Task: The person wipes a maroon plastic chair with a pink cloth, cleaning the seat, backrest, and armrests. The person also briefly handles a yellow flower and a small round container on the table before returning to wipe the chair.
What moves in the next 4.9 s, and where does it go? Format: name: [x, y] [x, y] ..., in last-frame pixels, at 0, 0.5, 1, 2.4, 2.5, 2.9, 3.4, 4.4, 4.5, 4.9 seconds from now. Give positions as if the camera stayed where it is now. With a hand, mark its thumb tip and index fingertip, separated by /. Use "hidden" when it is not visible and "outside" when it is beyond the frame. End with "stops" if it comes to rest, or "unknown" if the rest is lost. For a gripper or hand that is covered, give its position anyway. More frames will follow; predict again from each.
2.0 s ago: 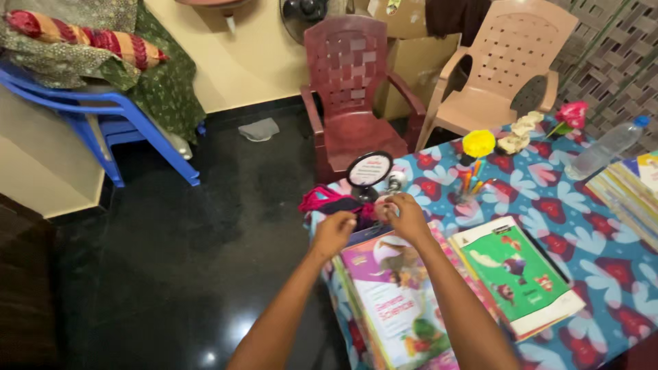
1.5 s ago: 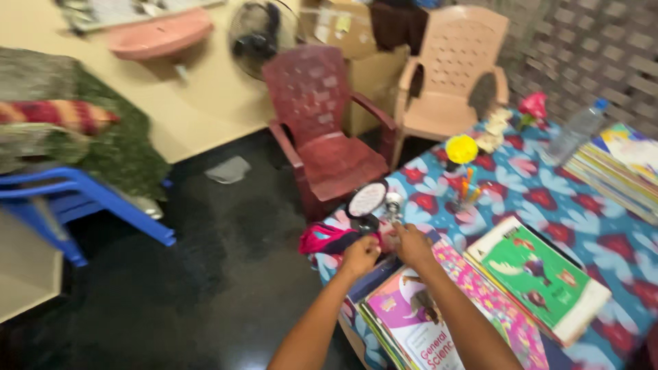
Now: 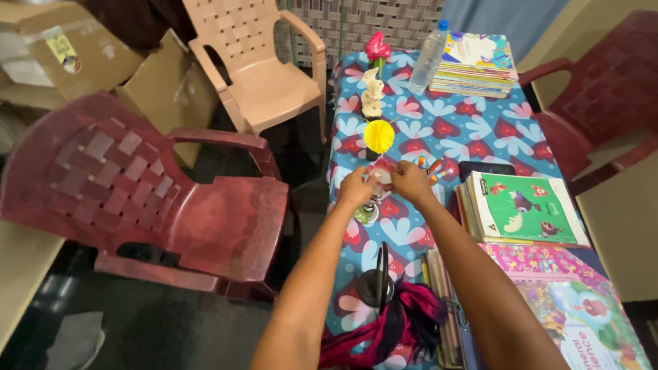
pink and navy cloth: [399, 323] [399, 323] [399, 323] [399, 323] [388, 340] [398, 345] [395, 354] [360, 358] outside [255, 352]
left hand: [378, 177]/[367, 170] [395, 200]/[384, 179] [393, 183]/[367, 170] [351, 285]/[343, 266] [357, 305]/[349, 276] [377, 306]/[369, 278] [372, 304]/[362, 284] [351, 363]/[343, 342] [332, 363]/[324, 346] [233, 321]/[243, 307]
right hand: [395, 174]/[393, 173] [390, 170]/[379, 161] [391, 178]/[391, 171] [406, 288]/[410, 286] [398, 314]/[407, 296] [379, 346]/[392, 310] [392, 369]/[392, 350] [355, 356]/[354, 336] [338, 353]/[335, 334] [265, 301]/[272, 273]

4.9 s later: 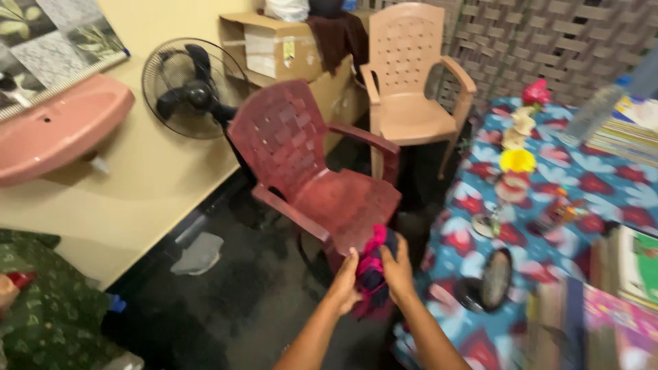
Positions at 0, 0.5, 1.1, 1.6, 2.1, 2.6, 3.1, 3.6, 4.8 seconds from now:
pink and navy cloth: [374, 267] [266, 143] [231, 47] [263, 35] [256, 35] [238, 68] [230, 62] [268, 72] [263, 89]
left hand: [353, 252]/[358, 250] [295, 190]/[304, 188] [249, 102]/[254, 109] [282, 88]/[283, 95] [282, 89]/[285, 97] [294, 120]/[298, 110] [298, 125]/[302, 119] [295, 112]/[296, 109] [285, 107]/[286, 108]
right hand: [382, 247]/[392, 232] [294, 187]/[307, 176] [261, 112]/[270, 103] [300, 93]/[311, 89] [299, 108]/[309, 105] [283, 147]/[294, 143] [284, 149]/[292, 146] [302, 140]/[308, 136] [290, 154]/[299, 154]

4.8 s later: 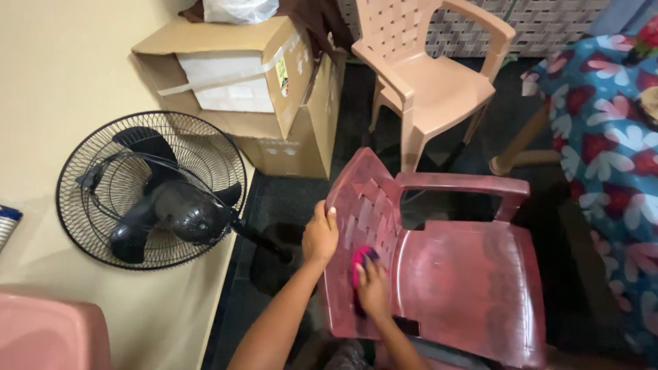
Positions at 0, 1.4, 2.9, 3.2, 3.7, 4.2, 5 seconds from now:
pink and navy cloth: [364, 262] [358, 204] [348, 252] [360, 301] outside outside outside
left hand: [331, 209]/[324, 202] [317, 186]/[306, 179] [343, 176]/[330, 168] [352, 181]/[339, 174] [356, 210]/[340, 204] [353, 229]/[334, 215] outside
right hand: [360, 266]/[366, 254] [350, 206]/[353, 199] [342, 260]/[352, 247] [357, 301]/[364, 290] outside/[399, 362] outside outside

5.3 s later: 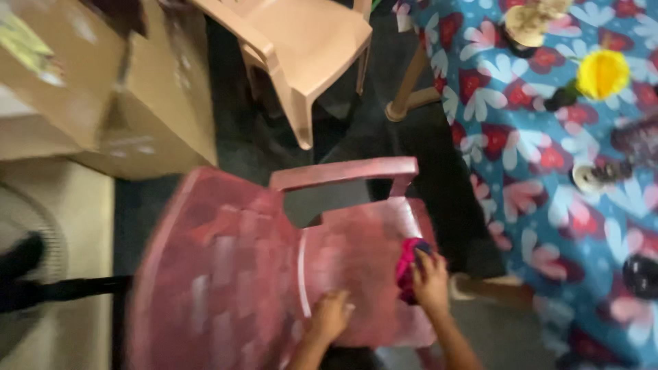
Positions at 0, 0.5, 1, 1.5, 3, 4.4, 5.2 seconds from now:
pink and navy cloth: [414, 265] [321, 213] [414, 190] [309, 263] [181, 239] [230, 334] [313, 369]
left hand: [351, 307]/[345, 292] [309, 273]/[308, 255] [316, 270]/[315, 253] [304, 247]/[283, 225] [133, 263]/[111, 268] [103, 319]/[117, 299] [197, 339]/[178, 317]
right hand: [410, 265]/[416, 251] [299, 226]/[306, 209] [398, 201]/[410, 184] [305, 295]/[295, 277] [188, 287]/[181, 254] [234, 363]/[240, 336] outside

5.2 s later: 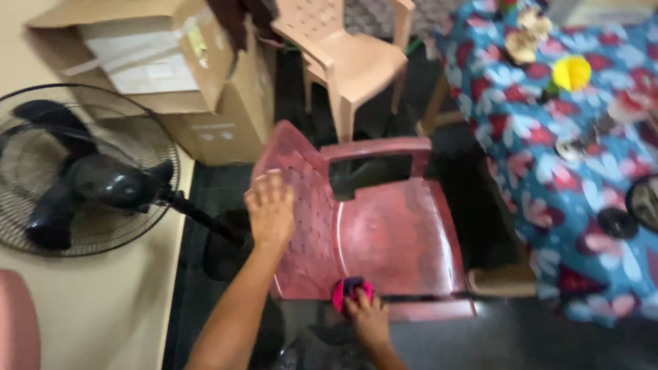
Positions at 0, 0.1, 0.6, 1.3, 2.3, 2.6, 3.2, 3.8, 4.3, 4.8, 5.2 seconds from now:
pink and navy cloth: [352, 293] [379, 293] [464, 303] [294, 188] [408, 141] [438, 184] [351, 221] [434, 252] [364, 284] [514, 308] [459, 319]
maroon plastic armchair: [344, 228] [344, 228] [344, 228] [344, 228] [344, 228] [344, 228] [344, 228] [344, 228] [349, 228] [403, 229] [414, 233]
left hand: [291, 206]/[286, 185] [317, 229]/[321, 212] [364, 337]/[370, 306] [280, 161]/[256, 155] [304, 146]/[295, 138] [332, 166]/[331, 154] [344, 239]/[344, 233] [345, 214]/[342, 205] [282, 246]/[286, 238] [377, 244]/[364, 225] [365, 269]/[347, 245]
right hand: [356, 311]/[349, 294] [380, 316]/[374, 297] [463, 295]/[473, 284] [295, 197]/[298, 182] [409, 152]/[410, 140] [442, 185]/[448, 178] [341, 239]/[337, 223] [428, 262]/[420, 253] [370, 302]/[362, 287] [497, 309]/[516, 297] [446, 316]/[464, 303]

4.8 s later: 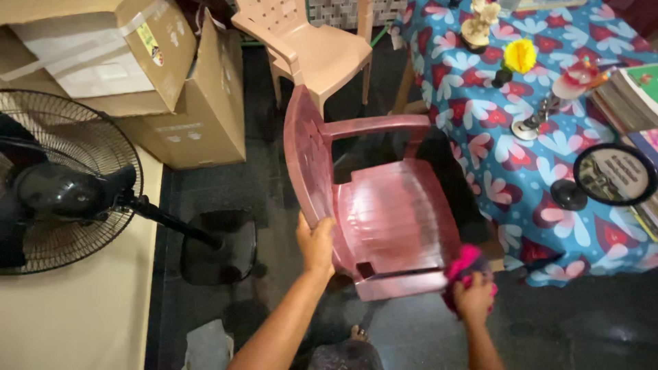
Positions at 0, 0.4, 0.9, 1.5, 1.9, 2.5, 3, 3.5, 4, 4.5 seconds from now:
pink and navy cloth: [468, 275] [420, 290] [276, 183] [298, 161] [329, 257] [397, 168] [443, 200] [414, 126] [346, 137] [360, 98]
maroon plastic armchair: [360, 206] [373, 210] [342, 184] [340, 165] [348, 185] [318, 177] [346, 143] [371, 124] [370, 108] [364, 109]
left hand: [331, 219]/[319, 202] [324, 246]/[307, 224] [255, 143]/[259, 137] [274, 151]/[272, 126] [274, 201]/[296, 207] [330, 125]/[356, 137] [396, 97]/[401, 68] [398, 40]/[404, 41] [408, 24]/[402, 46] [410, 27]/[402, 49]
right hand: [453, 278]/[470, 265] [407, 288]/[424, 275] [286, 205]/[293, 180] [297, 174]/[306, 157] [333, 277]/[339, 253] [394, 205]/[397, 170] [455, 187]/[493, 188] [388, 106]/[418, 94] [324, 138]/[323, 121] [378, 97]/[397, 74]

